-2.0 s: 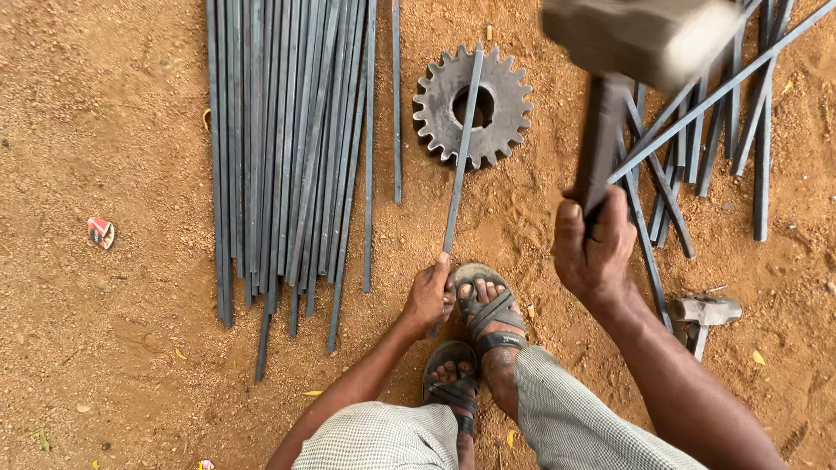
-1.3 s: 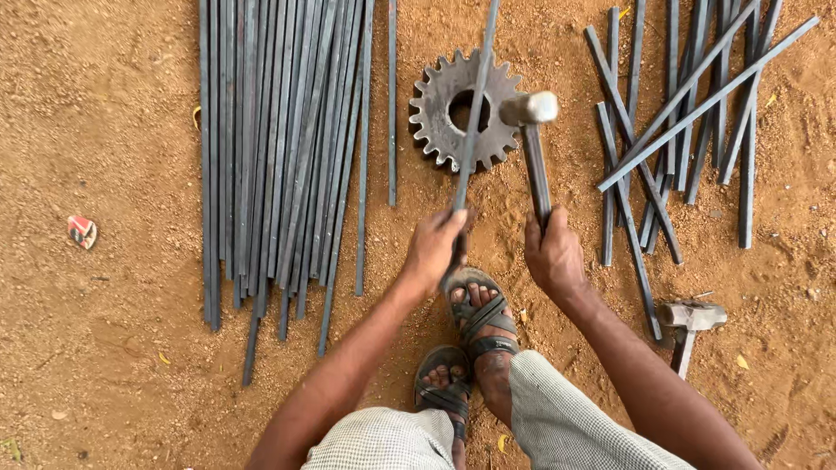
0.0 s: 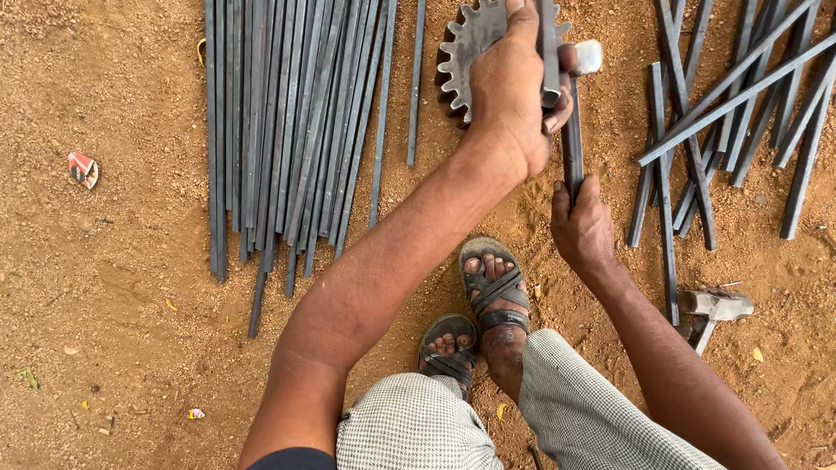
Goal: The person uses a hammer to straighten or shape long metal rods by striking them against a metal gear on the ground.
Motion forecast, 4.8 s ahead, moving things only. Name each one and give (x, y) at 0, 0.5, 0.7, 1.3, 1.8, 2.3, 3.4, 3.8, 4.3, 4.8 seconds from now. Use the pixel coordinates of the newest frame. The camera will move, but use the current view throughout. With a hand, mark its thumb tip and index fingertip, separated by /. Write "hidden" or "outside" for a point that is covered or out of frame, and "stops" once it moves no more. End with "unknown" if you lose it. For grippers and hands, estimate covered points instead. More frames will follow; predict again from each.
small sledgehammer with dark handle: (572, 131) (566, 115) (564, 111) (562, 113) (560, 114) (567, 136) (569, 127) (567, 86) (547, 86) (569, 105)
square steel rod: (549, 39) (506, 70) (481, 147) outside (524, 30) outside outside (504, 54) (498, 80) (526, 52)
left hand: (512, 6)/(557, 44) (460, 184)/(455, 172) (457, 220)/(444, 221) outside (520, 51)/(538, 68) (566, 2)/(609, 9) outside/(605, 32) (469, 144)/(470, 127) (446, 195)/(442, 155) (505, 117)/(524, 118)
right hand: (562, 186)/(572, 194) (562, 188)/(568, 195) (561, 186)/(568, 195) (558, 184)/(562, 192) (561, 187)/(563, 196) (563, 187)/(569, 197) (563, 188)/(570, 198) (565, 173)/(573, 183) (549, 162)/(558, 175) (567, 181)/(570, 192)

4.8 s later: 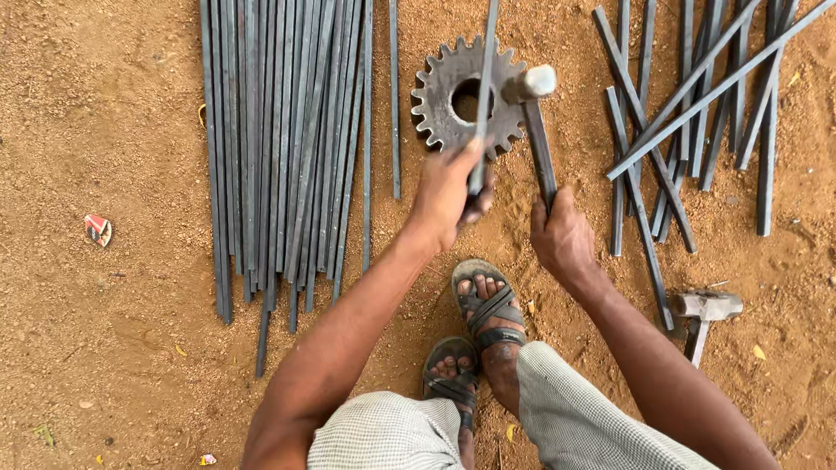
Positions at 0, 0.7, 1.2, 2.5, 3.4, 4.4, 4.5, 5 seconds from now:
small sledgehammer with dark handle: (536, 131) (537, 159) (532, 127) (531, 126) (528, 135) (566, 194) stops
square steel rod: (485, 91) (514, 63) (477, 95) (480, 124) (470, 99) (412, 88) stops
square steel rod: (688, 82) (688, 82) (688, 82) (688, 82) (688, 82) (688, 82) (710, 66) (554, 84)
left hand: (473, 149)/(491, 147) (489, 59)/(529, 82) (461, 179)/(467, 179) (465, 194)/(477, 208) (482, 59)/(485, 74) (486, 195)/(475, 188) (492, 191)/(484, 185) (524, 155)/(507, 144)
right hand: (543, 200)/(548, 209) (541, 202)/(552, 210) (541, 199)/(549, 208) (541, 193)/(549, 202) (539, 202)/(550, 207) (622, 174)/(635, 191) (617, 159)/(629, 179) (480, 222)/(495, 200)

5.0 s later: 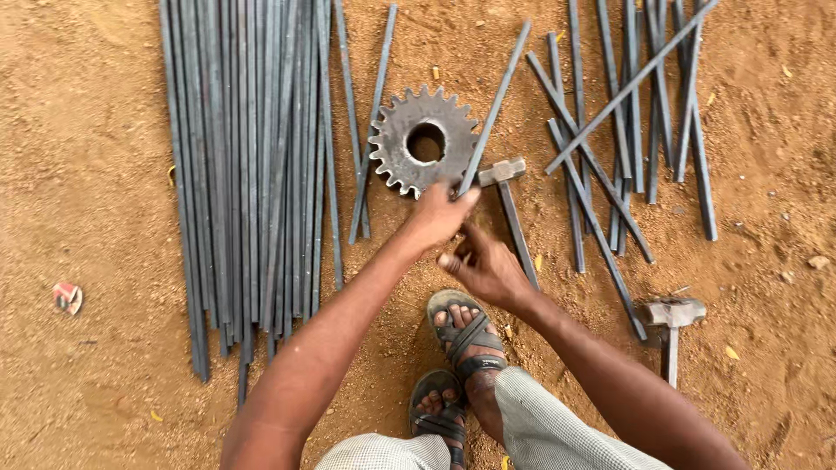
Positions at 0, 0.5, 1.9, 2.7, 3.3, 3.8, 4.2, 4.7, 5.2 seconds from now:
small sledgehammer with dark handle: (512, 215) (510, 211) (524, 222) (521, 116) (516, 108) (494, 160) (492, 163) (498, 168) (500, 174)
square steel rod: (490, 124) (444, 125) (434, 134) (428, 142) (418, 191) (419, 176) (424, 126) (440, 121) (438, 125)
left hand: (479, 187)/(464, 178) (425, 230)/(440, 233) (432, 206)/(436, 217) (418, 242)/(426, 266) (404, 296)/(412, 325) (407, 283)/(417, 308) (424, 139)/(452, 155) (424, 109)/(462, 131) (424, 114)/(459, 132)
right hand: (446, 253)/(459, 231) (515, 255)/(534, 242) (528, 258)/(534, 276) (519, 189)/(532, 194) (510, 178)/(515, 179) (508, 212)/(517, 219) (502, 206)/(511, 213) stops

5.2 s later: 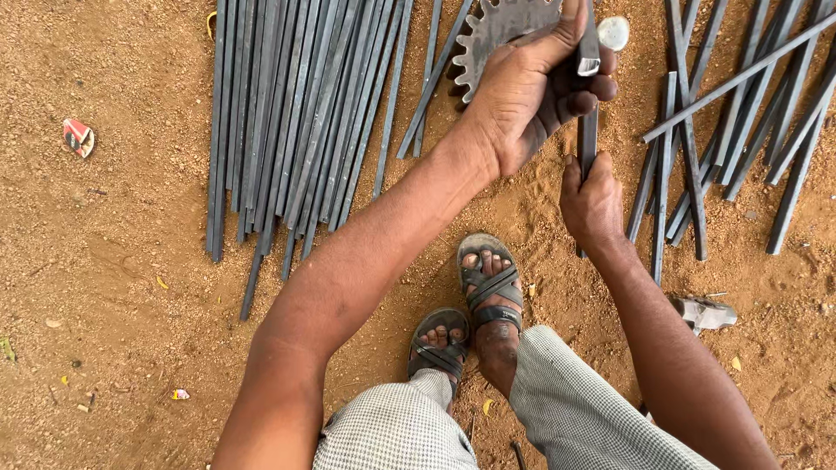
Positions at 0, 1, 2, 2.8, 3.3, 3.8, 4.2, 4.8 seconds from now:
small sledgehammer with dark handle: (589, 124) (590, 95) (550, 93) (584, 116) (587, 125) (585, 144) (585, 139) (563, 112)
square steel rod: (588, 33) (511, 92) (495, 126) (564, 53) (572, 57) (568, 59) (563, 68) (487, 164)
left hand: (573, 13)/(597, 51) (461, 203)/(462, 202) (454, 233)/(455, 262) (540, 31)/(560, 92) (546, 16)/(579, 69) (555, 24)/(595, 41) (548, 40)/(586, 58) (488, 134)/(481, 173)
right hand: (574, 162)/(581, 173) (576, 152)/(580, 171) (557, 151)/(564, 164) (572, 168)/(576, 179) (572, 168)/(577, 179) (568, 172)/(577, 180) (568, 170)/(578, 178) (554, 164)/(560, 180)

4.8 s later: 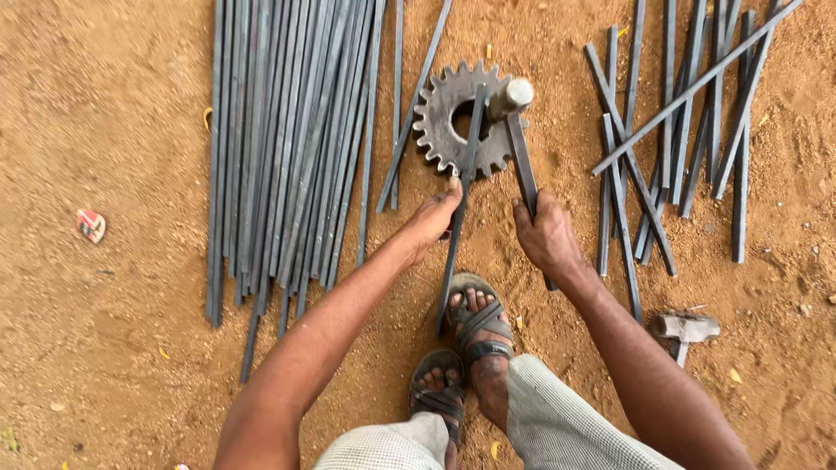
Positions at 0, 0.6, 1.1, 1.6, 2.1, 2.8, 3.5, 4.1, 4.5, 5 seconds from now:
small sledgehammer with dark handle: (520, 157) (516, 155) (520, 156) (523, 162) (524, 161) (528, 168) (522, 150) (519, 140) (536, 158) (539, 179)
square steel rod: (460, 209) (341, 12) (470, 96) (473, 72) (480, 83) (486, 91) (464, 127) (466, 139) (470, 141) (500, 111)
left hand: (456, 182)/(455, 217) (356, 15)/(367, 3) (471, 122)/(488, 132) (460, 80)/(496, 83) (466, 84)/(493, 98) (460, 75)/(505, 101) (460, 151)/(474, 159) (441, 231)/(433, 214) (446, 203)/(463, 210) (480, 97)/(524, 108)
right hand: (519, 202)/(528, 215) (518, 202)/(522, 213) (522, 203)/(527, 214) (521, 200)/(529, 210) (522, 203)/(532, 212) (525, 205)/(533, 213) (520, 201)/(531, 211) (517, 193)/(528, 201) (532, 211)/(539, 221) (535, 211)/(542, 217)

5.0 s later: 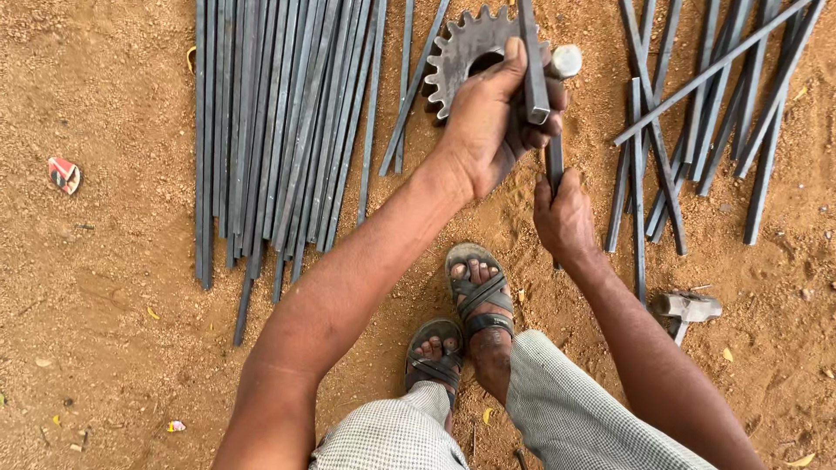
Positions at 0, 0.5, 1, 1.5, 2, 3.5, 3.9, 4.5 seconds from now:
small sledgehammer with dark handle: (555, 146) (555, 144) (544, 111) (582, 90) (553, 135) (555, 159) (553, 140) (648, 90)
square steel rod: (532, 63) (524, 70) (482, 125) (474, 141) (489, 111) (530, 73) (496, 99) (467, 111)
left hand: (512, 44)/(559, 62) (505, 40)/(547, 57) (442, 235)/(446, 254) (437, 240)/(438, 276) (461, 206)/(465, 233) (513, 47)/(562, 52) (482, 102)/(513, 110) (407, 224)/(407, 225)
right hand: (548, 180)/(555, 188) (545, 179)/(554, 187) (535, 163)/(544, 180) (547, 153)/(553, 158) (544, 193)/(547, 202) (543, 188)/(552, 199) (543, 189)/(550, 198) (585, 164)/(590, 167)

